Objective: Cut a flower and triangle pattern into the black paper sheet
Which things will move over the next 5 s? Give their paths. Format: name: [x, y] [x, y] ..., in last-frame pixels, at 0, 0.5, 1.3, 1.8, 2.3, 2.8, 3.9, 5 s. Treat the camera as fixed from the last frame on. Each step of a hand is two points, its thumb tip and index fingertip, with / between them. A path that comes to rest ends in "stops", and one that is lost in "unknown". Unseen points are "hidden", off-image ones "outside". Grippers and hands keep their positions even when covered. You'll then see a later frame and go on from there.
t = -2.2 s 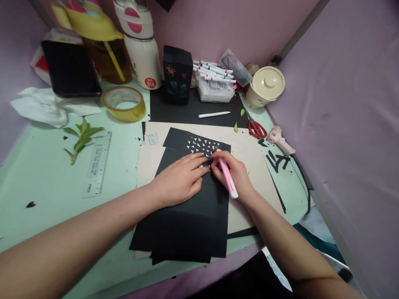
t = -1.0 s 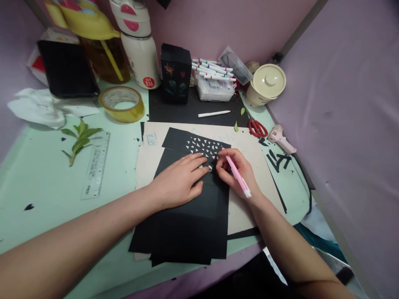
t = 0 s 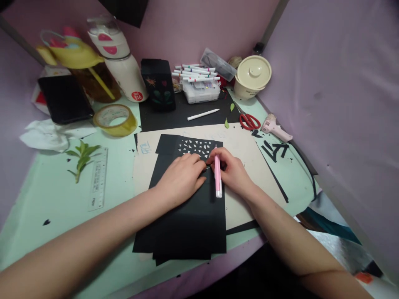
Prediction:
pink craft knife: [218, 174] [217, 174] [234, 163] [218, 174] [240, 214] hidden [227, 169] [225, 179]
black paper sheet with cutouts: [185, 198] [185, 198] [186, 197] [175, 187] [184, 159] [192, 161] [196, 159] [196, 159]
left hand: [203, 177]/[201, 172] [205, 170]/[202, 175] [207, 177]/[206, 165] [216, 232]/[214, 191] [205, 211]/[196, 176] [199, 203]/[195, 175] [187, 184]/[195, 176] [188, 181]/[193, 176]
right hand: [214, 166]/[210, 159] [214, 166]/[210, 159] [225, 150]/[232, 144] [210, 165]/[205, 159] [224, 193]/[219, 186] unknown

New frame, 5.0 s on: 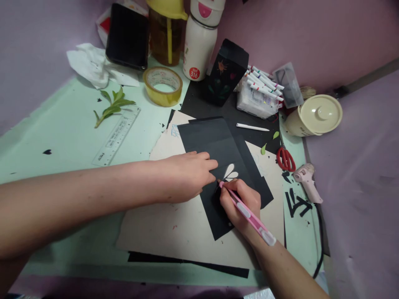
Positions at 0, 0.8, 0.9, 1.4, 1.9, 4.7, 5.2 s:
pink craft knife: [246, 212] [244, 218] [244, 219] [250, 210] [248, 210] [249, 213] [248, 223]
right hand: [224, 188]/[223, 193] [224, 193]/[226, 203] [224, 193]/[227, 203] [225, 190]/[227, 194] [224, 190]/[225, 193] [224, 193]/[227, 198] [224, 197]/[229, 207]

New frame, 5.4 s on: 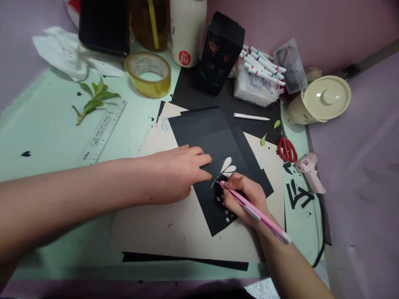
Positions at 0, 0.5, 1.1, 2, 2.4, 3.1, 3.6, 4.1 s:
pink craft knife: [254, 210] [267, 177] [250, 158] [246, 159] [245, 157] [245, 159] [245, 155] [248, 158]
left hand: [188, 182]/[204, 182] [188, 177]/[210, 176] [195, 193]/[208, 180] [193, 196]/[211, 181] [193, 199]/[211, 180] [186, 197]/[211, 181] [189, 198]/[210, 182] [196, 199]/[211, 181]
right hand: [224, 190]/[227, 196] [240, 173]/[238, 167] [229, 172]/[225, 168] [228, 174]/[221, 171] [227, 172]/[222, 169] [228, 173]/[223, 171] [225, 170]/[223, 169] [223, 168]/[223, 169]

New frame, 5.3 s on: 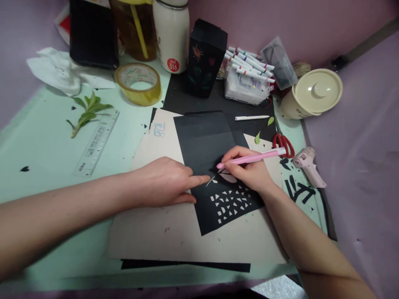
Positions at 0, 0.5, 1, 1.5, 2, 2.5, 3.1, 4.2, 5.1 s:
pink craft knife: [250, 159] [254, 189] [252, 175] [248, 197] [246, 199] [240, 213] [242, 216] [246, 206] [251, 206]
left hand: [193, 198]/[207, 179] [196, 194]/[203, 181] [195, 186]/[207, 180] stops
right hand: [223, 165]/[224, 165] [227, 183]/[227, 181] [225, 170]/[227, 168] [223, 182]/[223, 188] [222, 184]/[223, 189] [220, 188]/[219, 197] [221, 192]/[221, 201] [222, 186]/[223, 193] [224, 189]/[227, 197]

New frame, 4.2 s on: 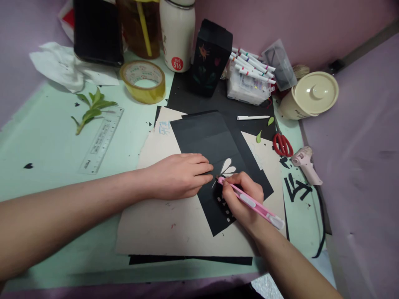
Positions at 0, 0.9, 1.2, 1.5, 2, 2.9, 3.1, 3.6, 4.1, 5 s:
pink craft knife: [250, 201] [255, 201] [252, 199] [252, 194] [253, 196] [255, 196] [254, 195] [253, 192] [254, 191] [267, 170]
black paper sheet with cutouts: [219, 165] [219, 165] [219, 165] [219, 165] [219, 165] [219, 165] [219, 165] [219, 165] [219, 165] [226, 179]
left hand: [204, 183]/[210, 180] [202, 182]/[209, 180] [202, 182]/[209, 181] [202, 182]/[209, 181] [203, 183]/[210, 178] [203, 182]/[211, 178] [203, 182]/[212, 177] [203, 182]/[208, 179] [206, 182]/[209, 177] [202, 173]/[208, 173]
right hand: [226, 182]/[227, 189] [228, 185]/[231, 193] [227, 182]/[228, 190] [226, 179]/[227, 185] [226, 181]/[229, 188] [228, 182]/[231, 190] [227, 182]/[229, 188] [226, 178]/[227, 183] [227, 178]/[229, 184] [238, 170]/[234, 170]

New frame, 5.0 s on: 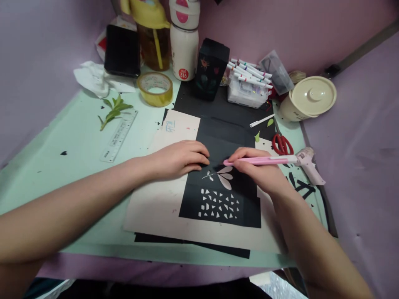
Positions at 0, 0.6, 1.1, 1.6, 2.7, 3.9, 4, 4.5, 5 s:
pink craft knife: [259, 161] [241, 156] [241, 152] [235, 151] [238, 154] [244, 175] [244, 174] [245, 169] [245, 170]
left hand: [201, 166]/[208, 167] [206, 186]/[208, 174] [205, 185]/[206, 175] [203, 187]/[208, 174] [204, 185]/[209, 175] stops
right hand: [234, 162]/[230, 162] [220, 162]/[222, 163] [220, 163]/[221, 162] [219, 166]/[220, 164] [219, 164]/[222, 166] [221, 169]/[223, 175] [221, 169]/[223, 175] [222, 170]/[220, 168] [222, 173]/[217, 173]

